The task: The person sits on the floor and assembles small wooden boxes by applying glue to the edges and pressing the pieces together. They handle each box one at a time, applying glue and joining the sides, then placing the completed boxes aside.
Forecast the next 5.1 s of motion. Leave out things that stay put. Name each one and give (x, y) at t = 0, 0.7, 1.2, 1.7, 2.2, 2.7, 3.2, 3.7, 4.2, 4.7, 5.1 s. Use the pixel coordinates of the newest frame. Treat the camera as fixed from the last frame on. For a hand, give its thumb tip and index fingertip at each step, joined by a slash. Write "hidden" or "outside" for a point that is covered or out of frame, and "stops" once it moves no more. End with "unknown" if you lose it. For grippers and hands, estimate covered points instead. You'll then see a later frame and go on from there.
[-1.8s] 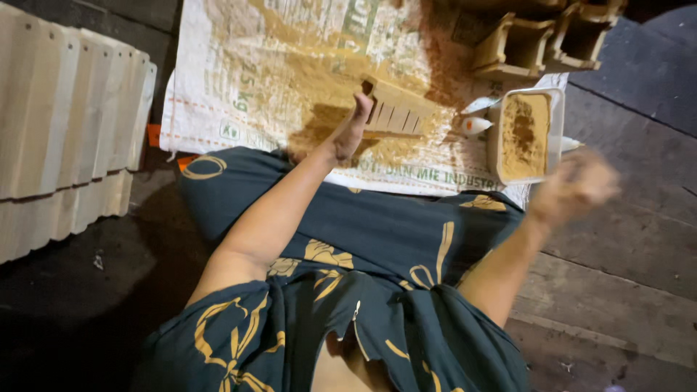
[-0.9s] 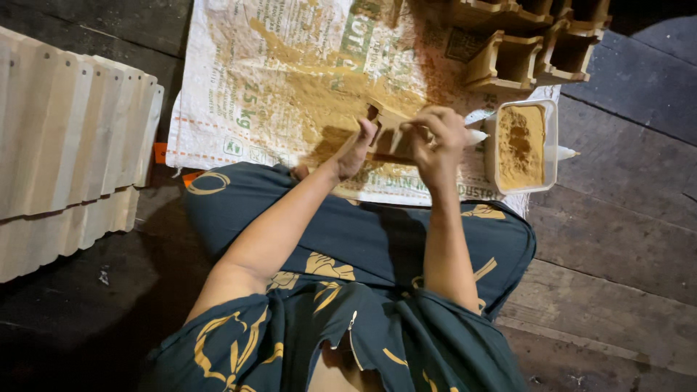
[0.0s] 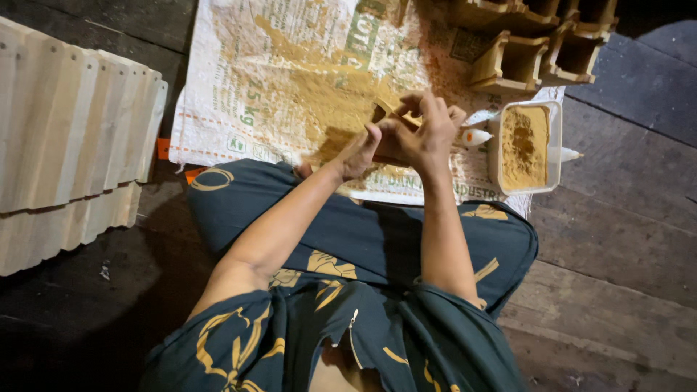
left hand: (375, 124)/(411, 125) (355, 111)/(387, 133) (351, 119)/(386, 124) (352, 118)/(385, 115) (366, 119)/(388, 111) (364, 116)/(382, 109) (362, 120)/(382, 112) (377, 116)/(387, 118) (369, 108)/(383, 114) (372, 111)/(387, 111) (378, 117)/(406, 110)
right hand: (385, 126)/(403, 108) (517, 174)/(520, 173) (435, 133)/(440, 134) (446, 125)/(446, 125) (432, 130)/(446, 119) (429, 138)/(451, 121) (430, 138)/(450, 120) (459, 133)/(473, 127) (516, 162)/(518, 165) (422, 131)/(425, 135) (391, 143)/(401, 121)

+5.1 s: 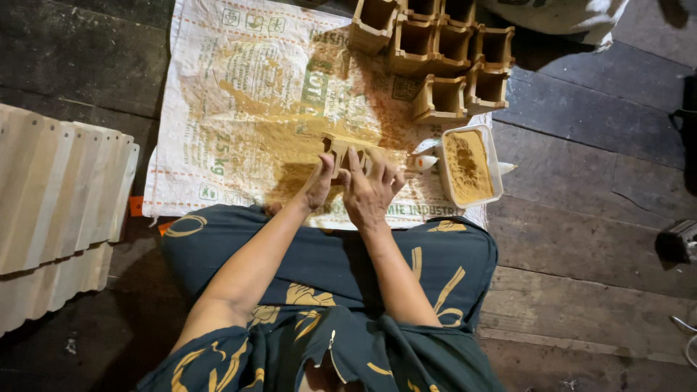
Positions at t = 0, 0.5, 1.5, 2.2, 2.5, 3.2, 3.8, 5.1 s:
small slotted wooden box: (351, 157) (346, 156) (343, 154) (347, 153) (351, 160) (356, 165) (352, 164) (352, 172)
left hand: (328, 153)/(354, 146) (324, 151)/(350, 148) (320, 151)/(352, 139) (319, 153)/(355, 145) (325, 157)/(356, 162) (328, 161)/(349, 163) (319, 156)/(340, 177) (326, 168)/(358, 156)
right hand: (344, 174)/(350, 155) (337, 174)/(347, 151) (343, 172)/(351, 152) (357, 162)/(361, 153) (353, 162)/(365, 149) (376, 142)/(379, 136) (460, 169)/(458, 170) (343, 164)/(359, 150)

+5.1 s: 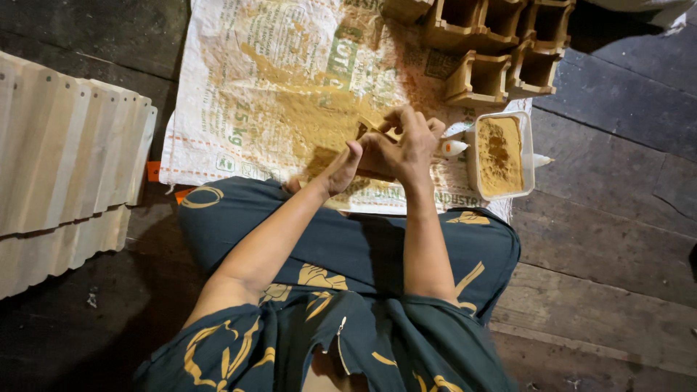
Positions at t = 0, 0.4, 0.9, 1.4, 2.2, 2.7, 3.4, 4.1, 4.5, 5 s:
small slotted wooden box: (379, 150) (380, 142) (375, 133) (376, 131) (384, 136) (385, 136) (384, 136) (385, 137) (386, 138) (376, 140)
small white glue bottle: (451, 148) (452, 148) (452, 148) (418, 147) (374, 145) (373, 145) (370, 147) (370, 148) (374, 147) (385, 148)
left hand: (352, 145)/(386, 134) (344, 137)/(370, 131) (334, 134)/(358, 122) (341, 128)/(366, 118) (343, 128)/(371, 117) (344, 129)/(380, 124) (346, 125)/(391, 133) (348, 127)/(389, 128) (349, 129)/(380, 123) (348, 131)/(373, 125)
right hand: (369, 141)/(388, 127) (436, 127)/(438, 128) (439, 143)/(472, 146) (411, 153)/(429, 147) (377, 154)/(384, 146) (374, 154)/(380, 147) (373, 155)/(377, 148) (374, 156)/(376, 149) (379, 156)/(381, 151) (387, 154)/(392, 151)

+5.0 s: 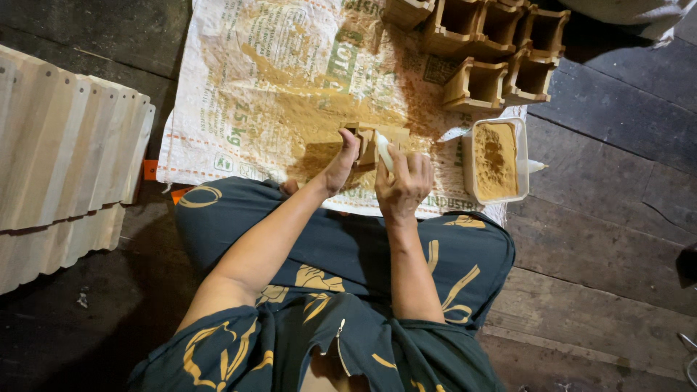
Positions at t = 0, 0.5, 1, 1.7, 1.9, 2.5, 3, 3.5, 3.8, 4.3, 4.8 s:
small slotted wooden box: (375, 145) (376, 146) (376, 145) (379, 147) (378, 144) (372, 145) (376, 142) (351, 113) (325, 103) (386, 145) (371, 135)
small white glue bottle: (384, 152) (391, 153) (402, 155) (418, 158) (415, 155) (380, 153) (439, 152) (442, 151) (446, 152) (452, 154) (452, 154)
left hand: (347, 135)/(372, 129) (343, 134)/(369, 128) (343, 137)/(364, 130) (341, 135)/(360, 126) (342, 135)/(360, 126) (350, 130)/(371, 125) (340, 132)/(363, 123) (360, 139)/(357, 125) (352, 138)/(335, 119) (378, 176)/(365, 181) (343, 118)/(352, 117)
right hand: (386, 159)/(391, 156) (393, 160)/(397, 158) (405, 162)/(407, 159) (419, 165)/(424, 162) (414, 164)/(421, 160) (380, 159)/(385, 156) (434, 157)/(448, 156) (431, 162)/(450, 150) (427, 152)/(433, 141) (409, 154)/(416, 123) (375, 174)/(408, 130)

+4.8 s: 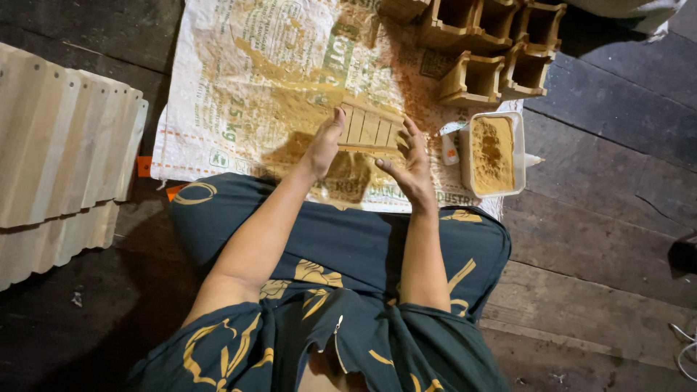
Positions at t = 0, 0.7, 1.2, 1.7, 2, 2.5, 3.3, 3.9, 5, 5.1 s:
small slotted wooden box: (370, 128) (354, 127) (358, 127) (363, 129) (362, 141) (365, 150) (374, 144) stops
left hand: (342, 112)/(350, 111) (355, 154)/(367, 144) (360, 166)/(341, 94) (368, 168)/(351, 97) (348, 193)/(361, 114) (352, 182)/(363, 122) (363, 170)/(369, 113) (367, 172)/(370, 116) (361, 175)/(363, 112) (363, 174)/(363, 112)
right hand: (375, 168)/(407, 123) (404, 153)/(410, 147) (483, 165)/(484, 160) (397, 155)/(397, 153) (388, 152)/(388, 153) (395, 155)/(390, 155) (403, 156)/(399, 142) (405, 161)/(400, 139) (492, 165)/(497, 159) (488, 164)/(494, 160)

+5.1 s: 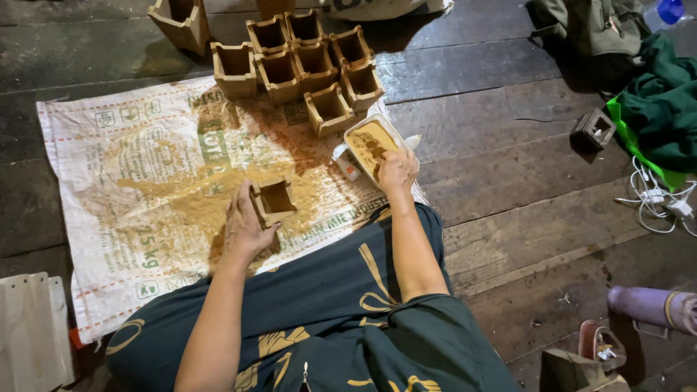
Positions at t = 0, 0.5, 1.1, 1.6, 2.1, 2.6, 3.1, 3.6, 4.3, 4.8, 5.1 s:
small slotted wooden box: (273, 201) (274, 202) (278, 204) (268, 209) (266, 209) (269, 207) (271, 200) (264, 196) (260, 191) stops
left hand: (281, 232)/(248, 185) (281, 235)/(253, 189) (274, 232)/(258, 192) (270, 231)/(261, 195) (269, 230)/(257, 196) (259, 232)/(256, 196) (275, 223)/(251, 186) (275, 226)/(244, 184) (273, 224)/(238, 181) stops
right hand: (382, 166)/(384, 160) (382, 164)/(383, 166) (295, 186)/(295, 187) (270, 197)/(269, 196) (271, 205)/(259, 201) (276, 207)/(261, 194) (367, 165)/(366, 163) (382, 169)/(378, 170) (293, 204)/(293, 205) (287, 205)/(286, 201) (282, 210)/(284, 197)

